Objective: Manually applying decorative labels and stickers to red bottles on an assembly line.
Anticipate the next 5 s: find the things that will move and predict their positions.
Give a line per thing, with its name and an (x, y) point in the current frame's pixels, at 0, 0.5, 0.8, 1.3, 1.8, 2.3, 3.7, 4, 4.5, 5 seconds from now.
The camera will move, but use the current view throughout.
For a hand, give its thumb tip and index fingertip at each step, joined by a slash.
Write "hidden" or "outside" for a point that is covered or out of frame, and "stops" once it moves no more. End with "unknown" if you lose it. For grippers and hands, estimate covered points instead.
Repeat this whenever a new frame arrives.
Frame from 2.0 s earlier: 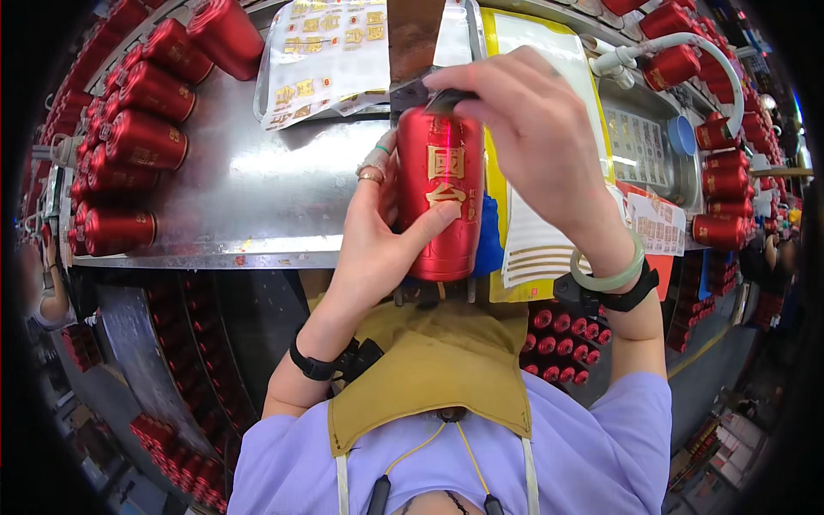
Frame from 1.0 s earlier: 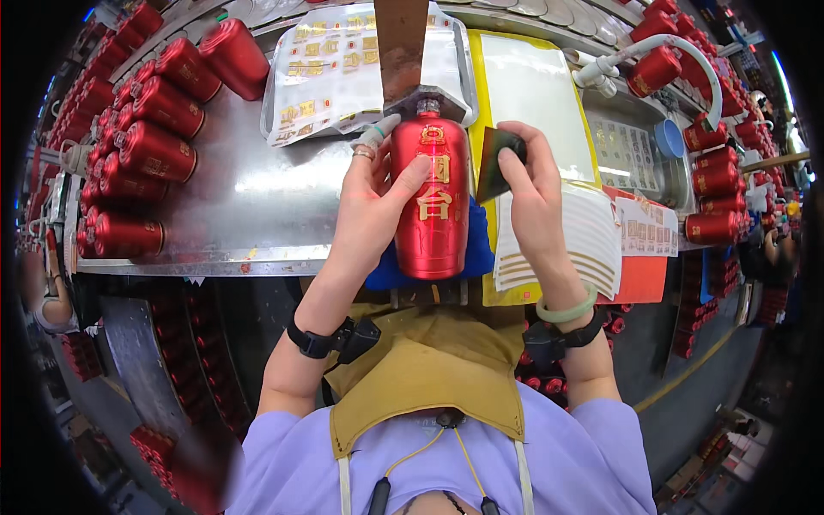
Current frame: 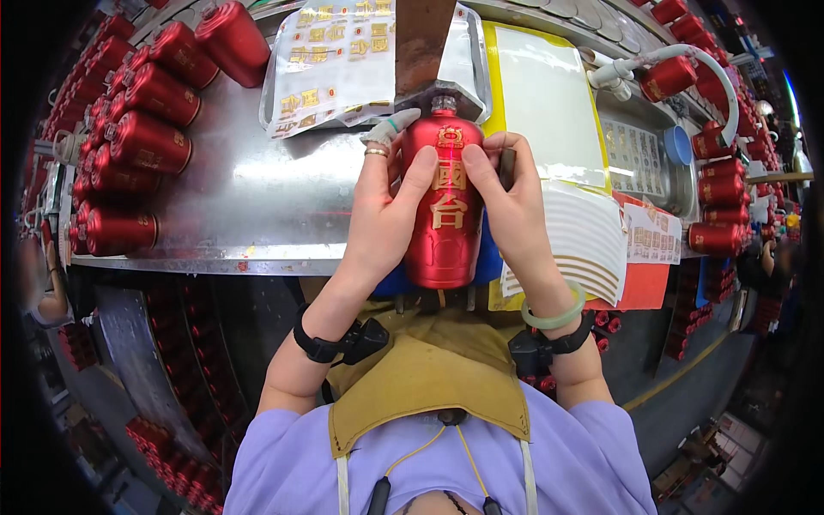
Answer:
dark green scraper card: (506, 167) (506, 169) (447, 145) (521, 92) (530, 218) hidden hidden hidden hidden hidden
blank white backing sheet: (547, 106) (547, 106) (547, 106) (547, 106) (547, 106) (560, 111) (676, 213) (661, 363) hidden hidden
left hand: (438, 159)/(414, 118) (449, 134)/(422, 116) (394, 100)/(410, 103) (432, 167)/(459, 131) (448, 262)/(452, 187) (393, 287)/(392, 171) (529, 246)/(541, 163) (449, 249)/(455, 141) (422, 286)/(379, 140) (446, 276)/(392, 187)
right hand: (456, 156)/(482, 146) (465, 161)/(484, 146) (463, 145)/(438, 123) (526, 88)/(514, 56) (494, 221)/(506, 201) (550, 176)/(553, 177) (680, 245)/(689, 230) (636, 371)/(640, 368) (640, 304)/(636, 300) (663, 168)/(662, 176)

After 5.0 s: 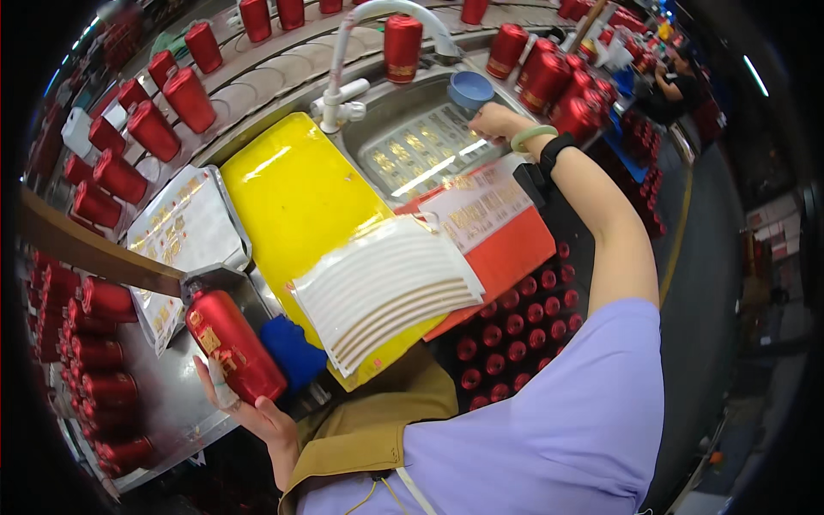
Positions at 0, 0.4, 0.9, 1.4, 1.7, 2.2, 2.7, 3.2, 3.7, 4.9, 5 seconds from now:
sheet of gold band decals: (418, 152) (418, 152) (418, 152) (411, 158) (421, 149) (390, 112) (279, 168) (295, 177) (299, 191) stops
gold band decal with green emblem: hidden hidden hidden hidden hidden hidden (315, 127) (307, 174) (311, 180) stops
left hand: (260, 400)/(208, 360) (252, 420)/(208, 380) (250, 429)/(207, 388) (252, 433)/(209, 388) (256, 428)/(213, 375) (247, 413)/(213, 359) (241, 413)/(210, 357) (249, 414)/(213, 363) (225, 418)/(204, 362) (192, 416)/(181, 364) (189, 415)/(178, 363)
right hand: (469, 122)/(476, 129) (498, 137)/(501, 136) (482, 142)/(484, 142) (455, 138)/(463, 134) (457, 119)/(453, 115) (435, 99)/(434, 94) (339, 36)/(313, 33) (276, 121)/(267, 118) (354, 145)/(355, 138) (360, 150)/(371, 140) (355, 151)/(367, 141)

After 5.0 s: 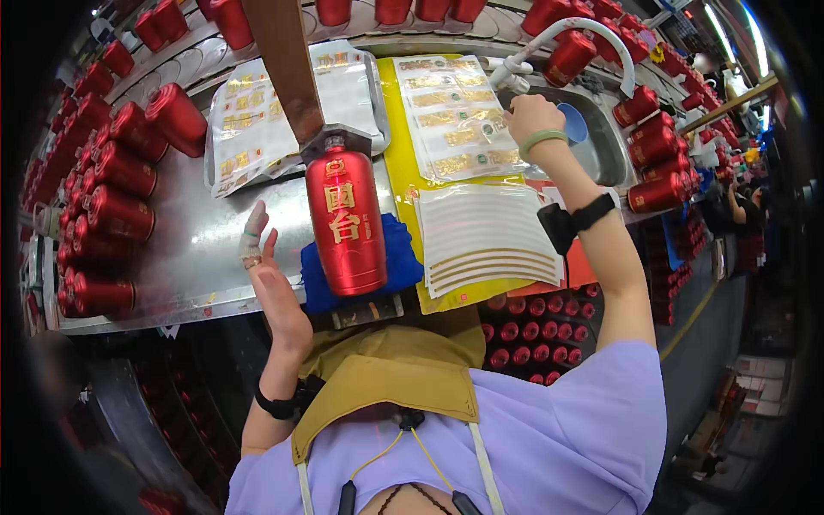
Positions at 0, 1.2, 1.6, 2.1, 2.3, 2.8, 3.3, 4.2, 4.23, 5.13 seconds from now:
gold band decal with green emblem: (457, 117) (369, 245) (374, 245) (375, 246) (375, 246) (373, 247) (373, 250) (378, 248) (379, 248) (369, 253)
left hand: (254, 267)/(259, 207) (318, 259)/(312, 224) (321, 256)/(312, 221) stops
right hand: (510, 117)/(521, 114) (400, 244)/(405, 248) (395, 242)/(394, 244) stops

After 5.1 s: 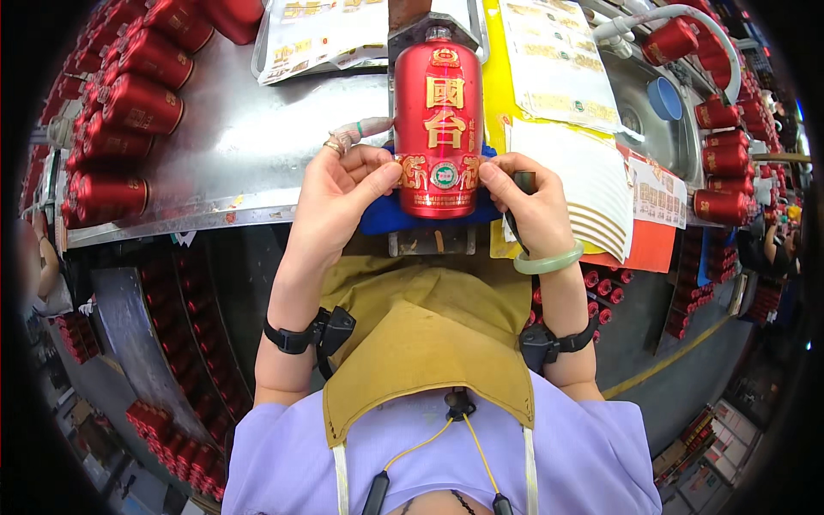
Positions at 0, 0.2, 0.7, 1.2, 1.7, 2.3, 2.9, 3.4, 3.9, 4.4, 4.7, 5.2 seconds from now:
dark green scraper card: (523, 183) (531, 197) (525, 182) (510, 172) (491, 161) (512, 178) (472, 195) (493, 192) (504, 194) (478, 188) (503, 140) (478, 94)
gold band decal with green emblem: (443, 175) (444, 174) (447, 172) (458, 167) (428, 171) (406, 171) (440, 169) (441, 169) (436, 168) (441, 168) (454, 170) (452, 168)
left hand: (397, 167)/(386, 124) (397, 165)/(386, 122) (383, 157)/(368, 117) (444, 228)/(415, 176) (433, 204)/(411, 141) (412, 203)/(375, 138) (438, 217)/(397, 149) (436, 205)/(399, 142) (430, 201)/(386, 125) (424, 200)/(407, 124) (431, 193)/(439, 129) (442, 201)/(384, 128)
right hand: (481, 168)/(477, 171) (524, 155)/(533, 137) (527, 169)/(519, 147) (435, 214)/(493, 122) (502, 147)/(507, 115) (518, 163)/(522, 148) (489, 167)/(489, 148) (505, 174)/(504, 161) (522, 172)/(519, 157) (485, 163)/(490, 150) (511, 121)/(510, 98) (491, 119)/(486, 104)

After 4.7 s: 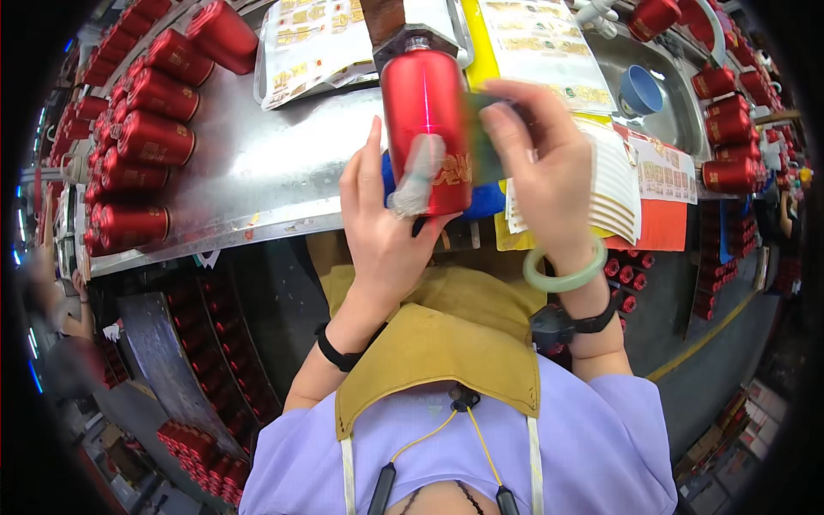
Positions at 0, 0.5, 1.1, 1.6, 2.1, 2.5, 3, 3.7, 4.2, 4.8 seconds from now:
dark green scraper card: (487, 135) (455, 95) (448, 103) (484, 103) (523, 106) (406, 197) (446, 127) (456, 123) (464, 120) (556, 183)
gold band decal with green emblem: (448, 170) (447, 168) (445, 170) (427, 173) (432, 173) (423, 174) (412, 175) (416, 173) (416, 169) (437, 169)
left hand: (430, 194)/(425, 133) (442, 201)/(375, 139) (432, 204)/(367, 135) (424, 204)/(370, 138) (430, 210)/(436, 179) (423, 206)/(386, 159) (416, 203)/(371, 150) (418, 210)/(375, 150) (414, 207)/(373, 142) (430, 204)/(371, 134)
right hand: (491, 116)/(488, 94) (471, 116)/(463, 103) (463, 108)/(460, 92) (442, 255)/(428, 258) (525, 103)/(537, 84) (427, 197)/(421, 183) (473, 143)/(464, 135) (447, 247)/(432, 249) (487, 129)/(486, 113) (534, 188)/(557, 186)

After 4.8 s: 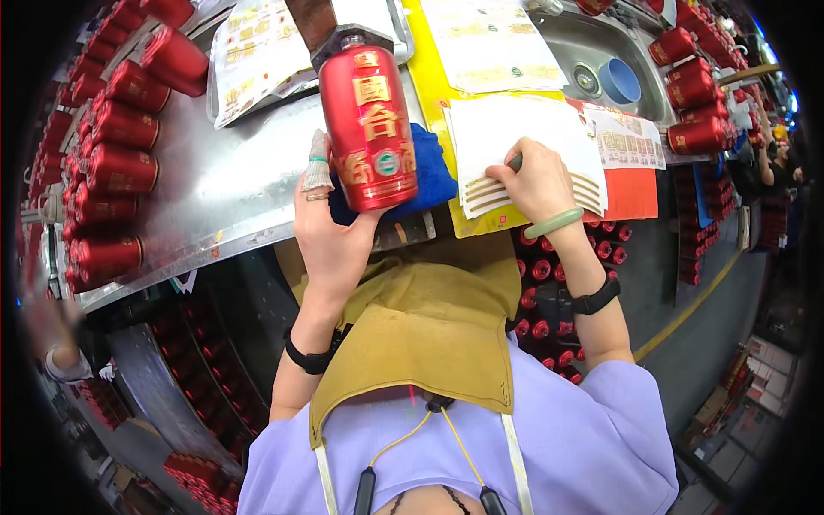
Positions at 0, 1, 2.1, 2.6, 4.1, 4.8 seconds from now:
dark green scraper card: (514, 164) (461, 201) (461, 199) (467, 194) (478, 189) (477, 188)
gold band decal with green emblem: (385, 164) (383, 160) (383, 160) (384, 160) (375, 166) (357, 168)
thin gold strip decal: (521, 179) (387, 200) (387, 201) (403, 196) stops
left hand: (383, 199)/(316, 137) (399, 216)/(332, 142) (357, 213)/(339, 186) (378, 201)/(385, 191) (370, 201)/(361, 189) (366, 203)/(369, 187)
right hand: (491, 171)/(515, 166) (414, 196)/(421, 194) (409, 194)/(422, 193) (420, 189)/(429, 188) (430, 188)/(442, 186) (429, 188)/(441, 186)

